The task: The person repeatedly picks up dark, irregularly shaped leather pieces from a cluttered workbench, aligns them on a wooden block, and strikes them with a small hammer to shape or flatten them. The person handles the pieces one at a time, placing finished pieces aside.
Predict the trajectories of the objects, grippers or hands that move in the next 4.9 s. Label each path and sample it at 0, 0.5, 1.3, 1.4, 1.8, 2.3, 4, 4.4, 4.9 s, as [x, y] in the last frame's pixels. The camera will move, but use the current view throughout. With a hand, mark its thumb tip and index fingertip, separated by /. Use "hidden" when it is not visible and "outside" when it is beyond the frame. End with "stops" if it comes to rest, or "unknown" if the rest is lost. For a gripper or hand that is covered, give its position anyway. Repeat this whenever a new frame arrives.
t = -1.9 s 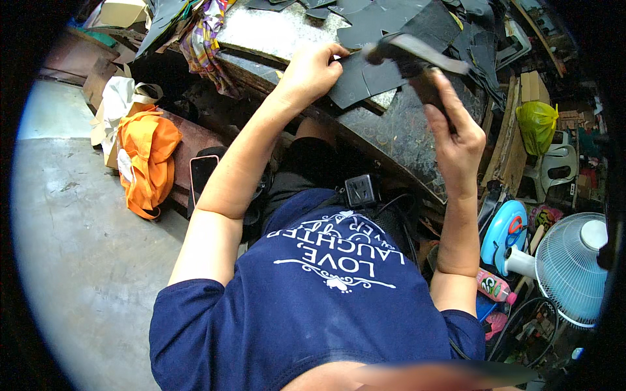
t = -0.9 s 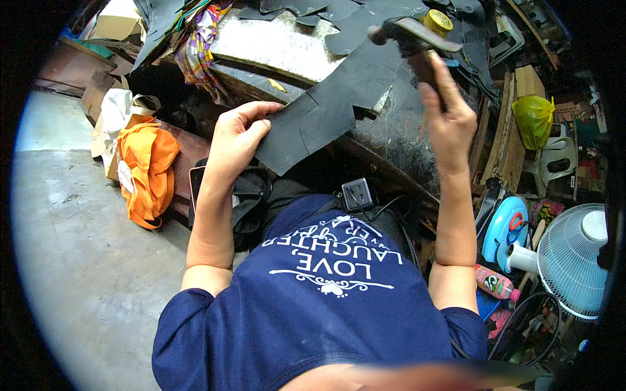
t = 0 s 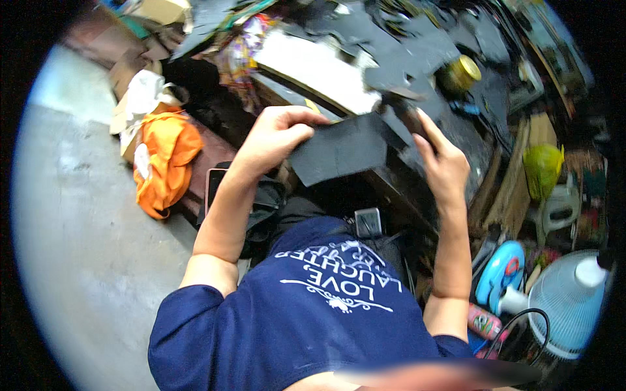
claw hammer with wooden handle: [409, 115] [469, 142] [464, 140] [464, 140] [470, 141] [478, 110] [436, 116] [430, 113] [461, 125]
long notched dark leather piece: [352, 145] outside [205, 9] [205, 9] hidden hidden hidden hidden hidden
long notched dark leather piece: hidden hidden outside outside [398, 49] [388, 92] [355, 137] [348, 137] [348, 129]
left hand: [307, 133]/[326, 122] [149, 18]/[156, 2] outside/[288, 1] outside [347, 59]/[351, 60] [341, 130]/[346, 125] [307, 135]/[317, 125] [298, 131]/[308, 121] [290, 129]/[299, 119]
right hand: [419, 137]/[426, 112] [469, 148]/[472, 135] [466, 148]/[470, 135] [466, 148]/[469, 135] [469, 151]/[473, 138] [470, 135]/[484, 111] [434, 136]/[440, 113] [433, 134]/[440, 110] [457, 150]/[471, 126]

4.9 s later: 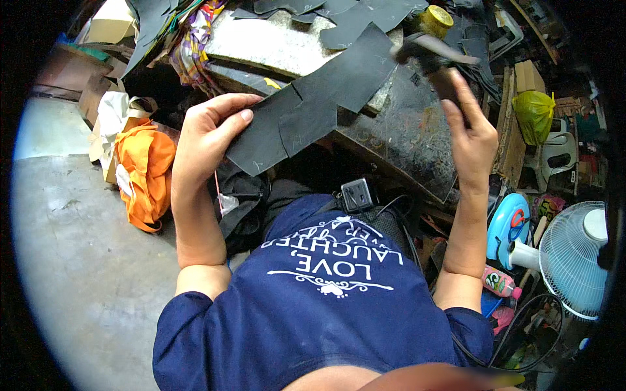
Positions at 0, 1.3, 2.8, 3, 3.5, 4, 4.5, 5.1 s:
claw hammer with wooden handle: [440, 76] [453, 104] [387, 95] [394, 92] [439, 78] [428, 67] [412, 93] [444, 105]
long notched dark leather piece: [315, 101] [143, 26] hidden hidden hidden hidden hidden hidden
long notched dark leather piece: hidden outside [389, 74] [389, 73] [348, 89] [326, 97] [314, 92] [135, 5]
left hand: [251, 114]/[259, 101] outside [325, 68]/[324, 51] [328, 63]/[329, 46] [279, 90]/[285, 76] [239, 113]/[248, 99] [232, 103]/[243, 87] [109, 51]/[107, 43]
right hand: [441, 104]/[452, 76] [455, 113]/[458, 100] [401, 107]/[405, 77] [403, 111]/[405, 81] [442, 110]/[452, 82] [425, 94]/[441, 65] [421, 118]/[426, 92] [446, 117]/[448, 101]

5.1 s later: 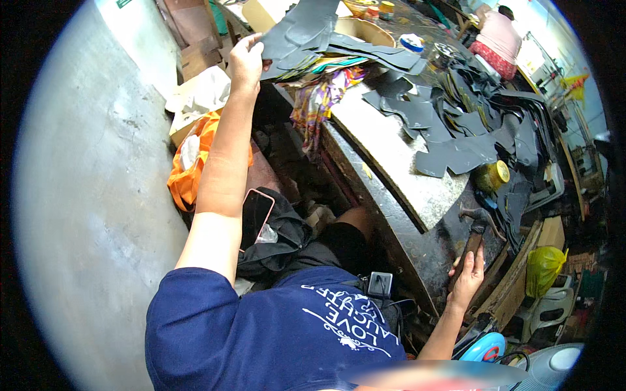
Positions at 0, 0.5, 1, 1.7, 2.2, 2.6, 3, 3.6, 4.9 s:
claw hammer with wooden handle: [472, 242] [471, 243] [472, 244] [497, 220] [481, 219] [459, 216] [437, 223] [438, 209] [457, 204]
long notched dark leather piece: [303, 24] [314, 40] [314, 40] hidden hidden hidden hidden hidden hidden
long notched dark leather piece: [377, 53] [378, 51] [374, 10] [430, 211] [433, 209] [439, 203] [445, 198] [415, 197] [386, 205]
left hand: [263, 43]/[264, 34] [396, 70]/[399, 57] [391, 16]/[394, 14] [387, 188]/[392, 175] [397, 179]/[403, 166] [410, 171]/[415, 161] [411, 171]/[418, 162] [386, 181]/[381, 170] [363, 178]/[356, 173]
right hand: [469, 252]/[476, 240] [469, 253]/[476, 241] [469, 252]/[476, 242] [485, 242]/[502, 226] [467, 233]/[484, 215] [446, 233]/[459, 212] [444, 240]/[456, 221] [439, 224]/[450, 204] [451, 218]/[466, 197]

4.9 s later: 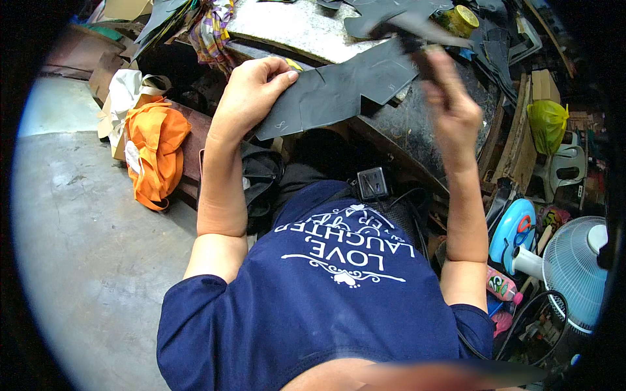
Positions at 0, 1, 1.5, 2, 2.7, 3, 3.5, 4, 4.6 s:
claw hammer with wooden handle: [423, 59] [460, 82] [468, 107] [464, 105] [468, 106] [482, 110] [548, 103] [418, 79] [468, 66]
long notched dark leather piece: [337, 93] [326, 90] outside outside hidden hidden hidden hidden hidden
long notched dark leather piece: outside outside outside outside outside [399, 34] [387, 74] [392, 73] [391, 68]
left hand: [293, 76]/[286, 74] [276, 73]/[272, 71] [139, 2]/[143, 3] [158, 8]/[145, 5] outside [349, 39]/[361, 35] [342, 73]/[340, 55] [343, 69]/[345, 51] [350, 45]/[356, 32]
right hand: [421, 78]/[429, 46] [458, 104]/[471, 77] [469, 114]/[471, 99] [466, 116]/[468, 101] [468, 115]/[472, 101] [479, 119]/[481, 104] [548, 115]/[552, 94] [427, 102]/[429, 74] [445, 91]/[462, 59]

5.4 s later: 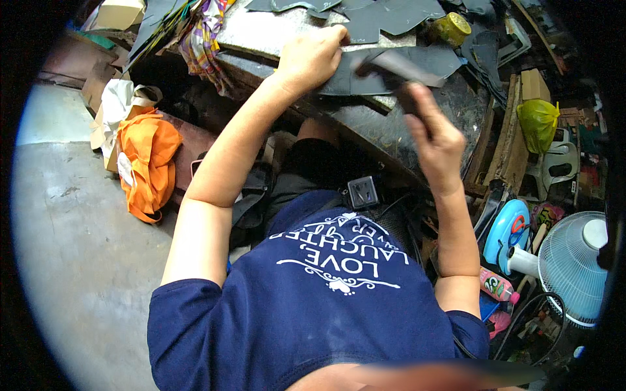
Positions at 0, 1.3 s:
long notched dark leather piece: [389, 70] [320, 93]
left hand: [339, 48]/[342, 39] [271, 84]/[262, 84]
right hand: [405, 115]/[413, 83] [416, 94]/[425, 65]

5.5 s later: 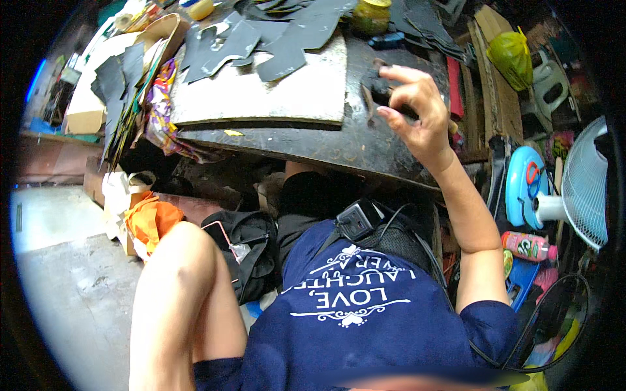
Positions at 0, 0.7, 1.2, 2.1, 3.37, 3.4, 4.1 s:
long dark leather piece with rounded tab: [308, 31] [308, 31] [313, 30] [332, 49] [324, 53] stops
curved dark leather piece with pale edges: [235, 44] [235, 44] [235, 44] [235, 44] [235, 44] [235, 44] [223, 64]
right hand: [380, 110]/[392, 97] [383, 112]/[371, 89] [378, 112]/[373, 94] [373, 76]/[369, 46] [427, 53]/[434, 36] [427, 54]/[435, 37] [430, 44]/[444, 26]

